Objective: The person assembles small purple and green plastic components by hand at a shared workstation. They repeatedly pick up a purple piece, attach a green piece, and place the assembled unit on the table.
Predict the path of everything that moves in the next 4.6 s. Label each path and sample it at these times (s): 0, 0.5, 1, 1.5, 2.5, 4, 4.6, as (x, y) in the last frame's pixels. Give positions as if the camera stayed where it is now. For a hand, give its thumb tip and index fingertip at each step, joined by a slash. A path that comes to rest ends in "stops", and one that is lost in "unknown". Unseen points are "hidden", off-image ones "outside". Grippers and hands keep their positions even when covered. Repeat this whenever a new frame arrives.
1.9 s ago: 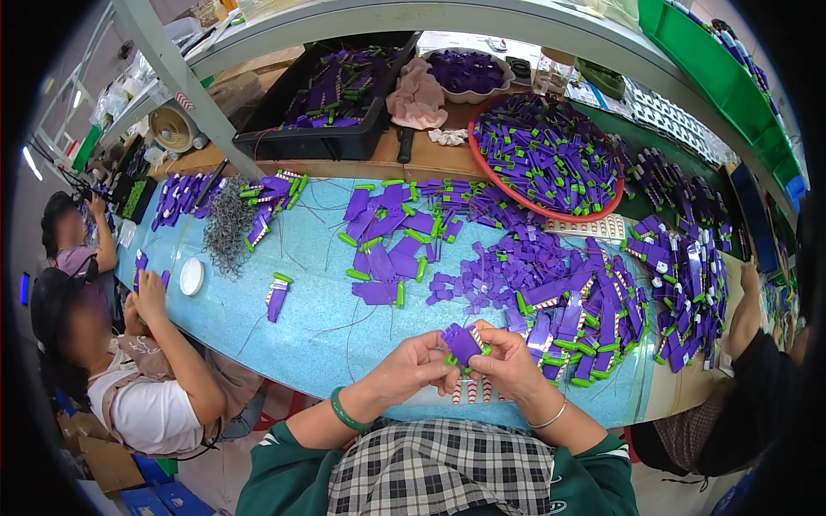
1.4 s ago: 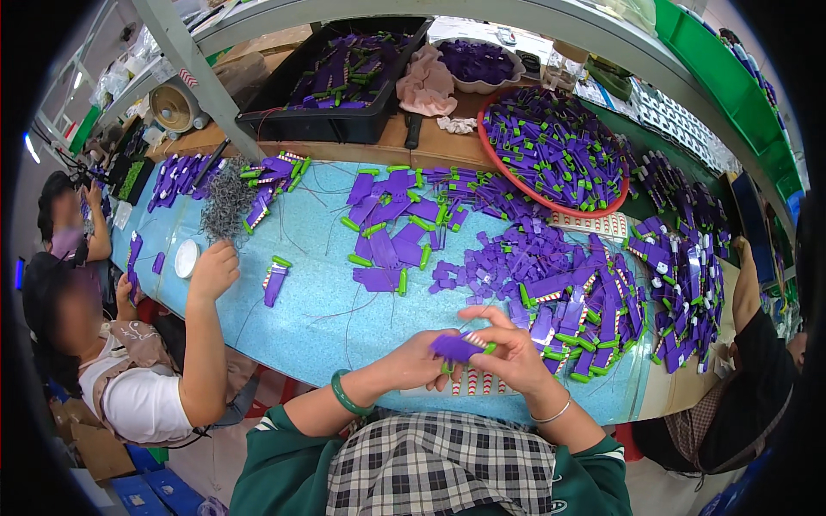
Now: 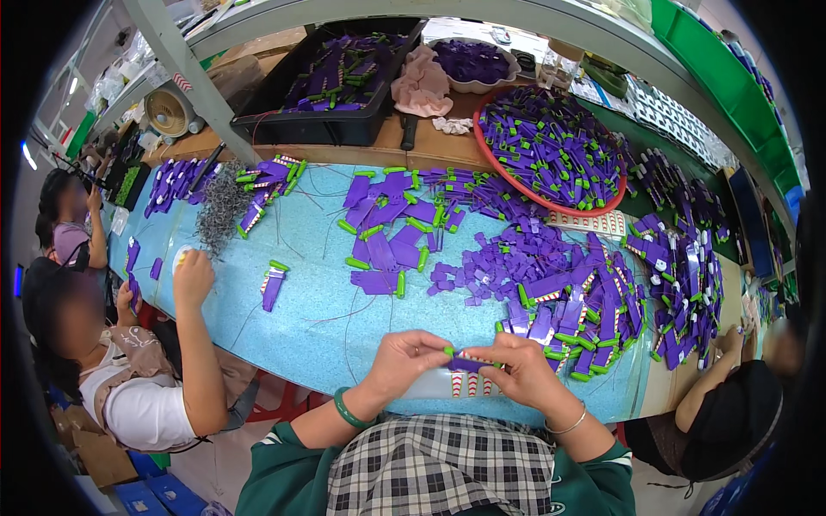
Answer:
purple toy wing with green tip: (472, 362) (450, 341) (431, 348) (384, 303) (507, 347) hidden hidden
purple toy wing with green tip: (377, 283) (377, 283) (377, 283) (377, 283) (377, 283) hidden (414, 330)
left hand: (443, 357)/(447, 346) (453, 348)/(456, 336) (431, 360)/(430, 353) (388, 300)/(397, 298) (452, 329)/(452, 321) (421, 344)/(423, 331) (432, 344)/(429, 342)
right hand: (484, 372)/(468, 352) (465, 357)/(470, 332) (471, 339)/(477, 331) (482, 302)/(483, 294) (520, 322)/(524, 317) (429, 366)/(431, 356) (439, 346)/(446, 326)

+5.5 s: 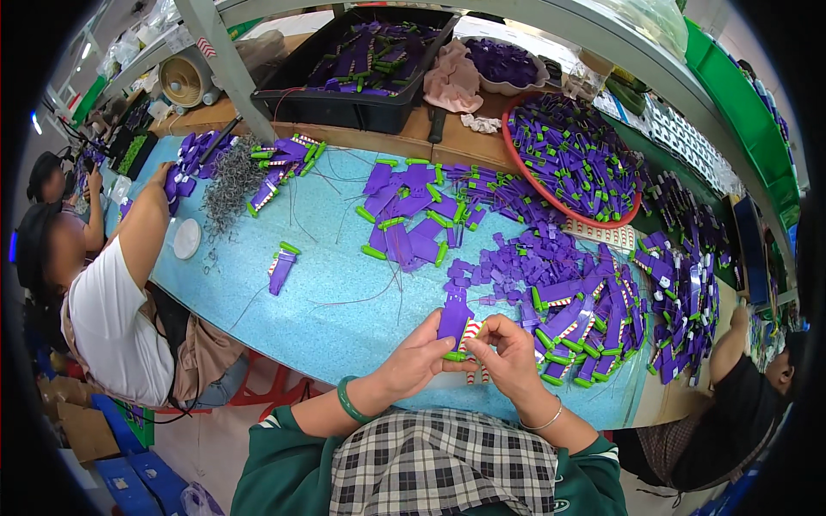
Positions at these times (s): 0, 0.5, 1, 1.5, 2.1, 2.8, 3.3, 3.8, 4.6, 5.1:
purple toy wing with green tip: (454, 322) (454, 329) (463, 340) (469, 365) (473, 367) (471, 339) (485, 348) (509, 318) (474, 348) (493, 331)
narrow purple insert with green tip: hidden hidden hidden hidden hidden hidden hidden hidden (468, 369) (460, 327)
red and white chevron sticker: (471, 333) (472, 338) (472, 351) (461, 363) (471, 354) (481, 343) (493, 352) (514, 318) (481, 340) (504, 328)
left hand: (456, 338)/(468, 313) (466, 352)/(473, 326) (459, 341)/(478, 348) (475, 351)/(480, 377) (450, 363)/(456, 371) (464, 348)/(457, 343) (475, 352)/(470, 353) (433, 240)/(444, 230) (473, 355)/(481, 342) (460, 338)/(465, 323)
right hand: (466, 343)/(473, 340) (466, 345)/(477, 346) (458, 355)/(470, 328) (479, 341)/(459, 340) (471, 340)/(479, 353) (501, 341)/(492, 337) (470, 366)/(473, 357) (498, 345)/(507, 299) (484, 357)/(485, 332) (496, 343)/(499, 321)

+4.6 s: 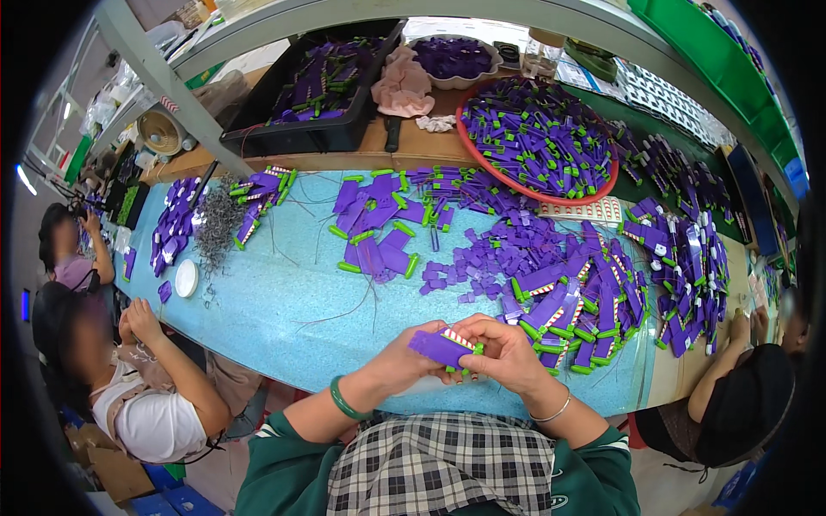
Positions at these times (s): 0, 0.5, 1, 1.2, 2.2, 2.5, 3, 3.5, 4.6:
purple toy wing with green tip: (443, 348) (466, 329) (474, 368) (437, 353) (395, 316) (449, 346) (452, 358) (439, 320) hidden
purple toy wing with green tip: (395, 257) (395, 257) (395, 257) (395, 257) (395, 257) (395, 257) (395, 257) (395, 257) (326, 283)
narrow purple insert with green tip: (452, 369) (437, 328) (449, 369) hidden hidden hidden hidden hidden hidden
small purple plastic cap: hidden hidden hidden hidden (468, 300) (456, 341) hidden hidden hidden
red and white chevron sticker: (457, 339) (482, 324) (480, 366) (447, 349) hidden hidden hidden (451, 323) hidden
left hand: (454, 355)/(462, 341) (440, 340)/(442, 323) (451, 374)/(456, 366) (442, 357)/(445, 349) (400, 319)/(407, 316) (456, 353)/(451, 348) (461, 362)/(457, 362) (442, 310)/(457, 308) (286, 292)/(320, 288)
right hand: (465, 356)/(462, 330) (477, 341)/(478, 318) (472, 378)/(459, 362) (458, 382)/(450, 347) (477, 304)/(468, 299) (462, 346)/(464, 335) (457, 351)/(467, 347) (525, 307)/(535, 255) (463, 365)/(460, 361)

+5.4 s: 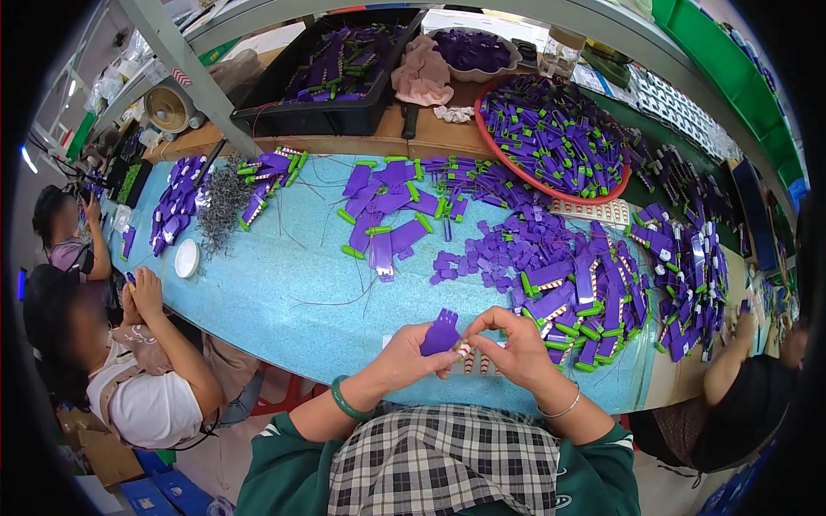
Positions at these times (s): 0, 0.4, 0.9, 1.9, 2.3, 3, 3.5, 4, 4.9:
purple toy wing with green tip: (440, 337) (440, 320) (444, 317) (453, 344) (461, 362) (463, 363) (456, 328) (486, 322) (466, 322)
red and white chevron sticker: (463, 348) (468, 322) (463, 324) (462, 346) (461, 369) (477, 361) (473, 332) (498, 325) (477, 318)
left hand: (457, 354)/(457, 349) (446, 330)/(456, 317) (448, 334)/(461, 310) (451, 330)/(468, 355) (469, 347)/(471, 364) (445, 362)/(447, 370) (451, 334)/(448, 327) (481, 323)/(478, 322) (451, 338)/(457, 322)
right hand: (472, 340)/(473, 330) (465, 337)/(470, 332) (460, 338)/(467, 335) (449, 357)/(456, 325) (471, 334)/(450, 327) (452, 333)/(457, 352) (481, 340)/(478, 316) (473, 339)/(476, 316) (475, 342)/(463, 326)

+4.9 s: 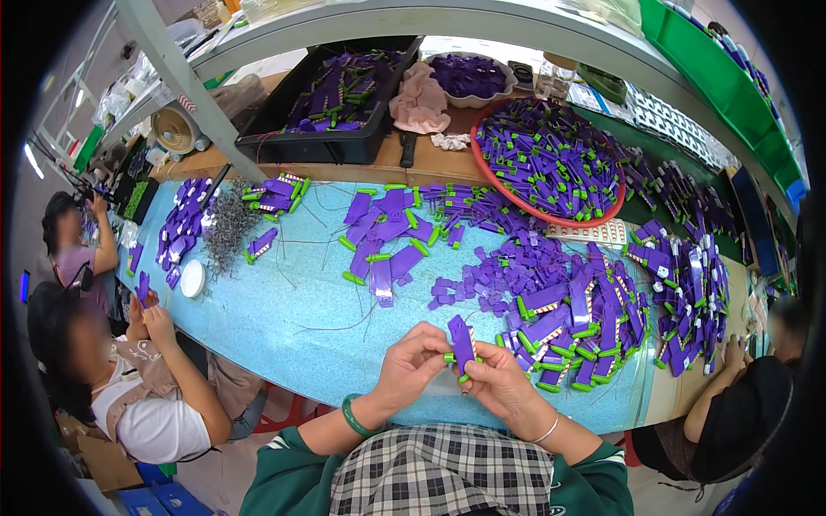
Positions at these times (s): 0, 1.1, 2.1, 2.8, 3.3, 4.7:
purple toy wing with green tip: (462, 346) (480, 386) (351, 320) (463, 365) (538, 352) hidden
purple toy wing with green tip: (405, 259) (405, 259) (405, 259) (405, 259) (405, 259) (441, 346)
narrow purple insert with green tip: (449, 357) (462, 384) hidden hidden hidden hidden
small purple plastic cap: hidden hidden (508, 306) (473, 358) hidden hidden
red and white chevron sticker: (472, 342) (481, 382) (366, 320) (479, 347) (549, 358) hidden
left hand: (448, 361)/(454, 346) (453, 386)/(458, 378) (357, 311)/(361, 305) (470, 373)/(469, 366) (459, 313)/(452, 294) (450, 359)/(454, 353)
right hand: (471, 364)/(460, 350) (484, 394)/(465, 380) (507, 310)/(513, 302) (470, 360)/(478, 353) (543, 323)/(545, 320) (475, 367)/(478, 360)

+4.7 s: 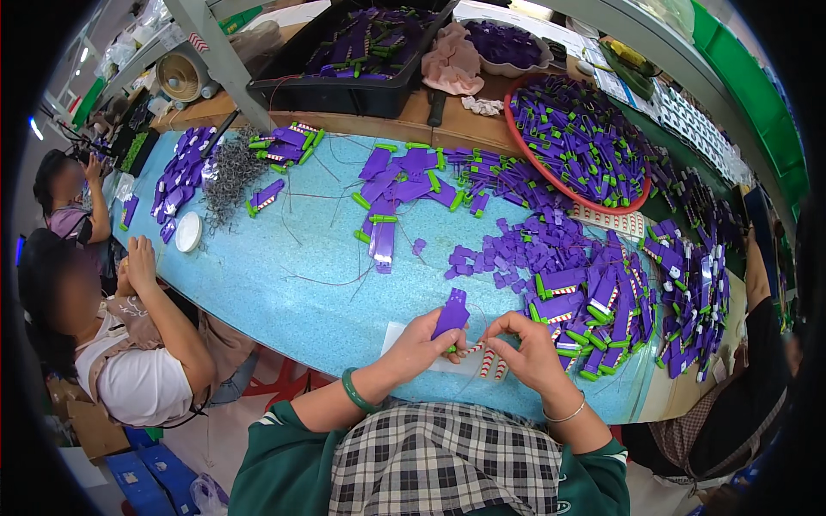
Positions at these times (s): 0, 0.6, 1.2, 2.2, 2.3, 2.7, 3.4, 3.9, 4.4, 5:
purple toy wing with green tip: (452, 319) (456, 317) (463, 318) (466, 325) (467, 325) (461, 328) (448, 316) (458, 318) stops
red and white chevron sticker: (475, 347) (478, 339) (478, 341) (474, 343) (474, 344) (488, 327) (483, 335) (480, 328) (477, 332) (476, 337)
left hand: (461, 333)/(466, 328) (465, 329)/(472, 321) (457, 317)/(474, 321) (458, 323)/(464, 340) (458, 325)/(463, 343) (473, 340)/(475, 343) (453, 323)/(461, 308) (461, 332)/(470, 308) (462, 332)/(474, 309) (471, 346)/(477, 320)
right hand: (488, 344)/(491, 337) (481, 333)/(484, 326) (479, 337)/(482, 330) (471, 347)/(474, 342) (472, 348)/(474, 342) (482, 335)/(485, 327) (479, 335)/(484, 333) (476, 335)/(481, 338) stops

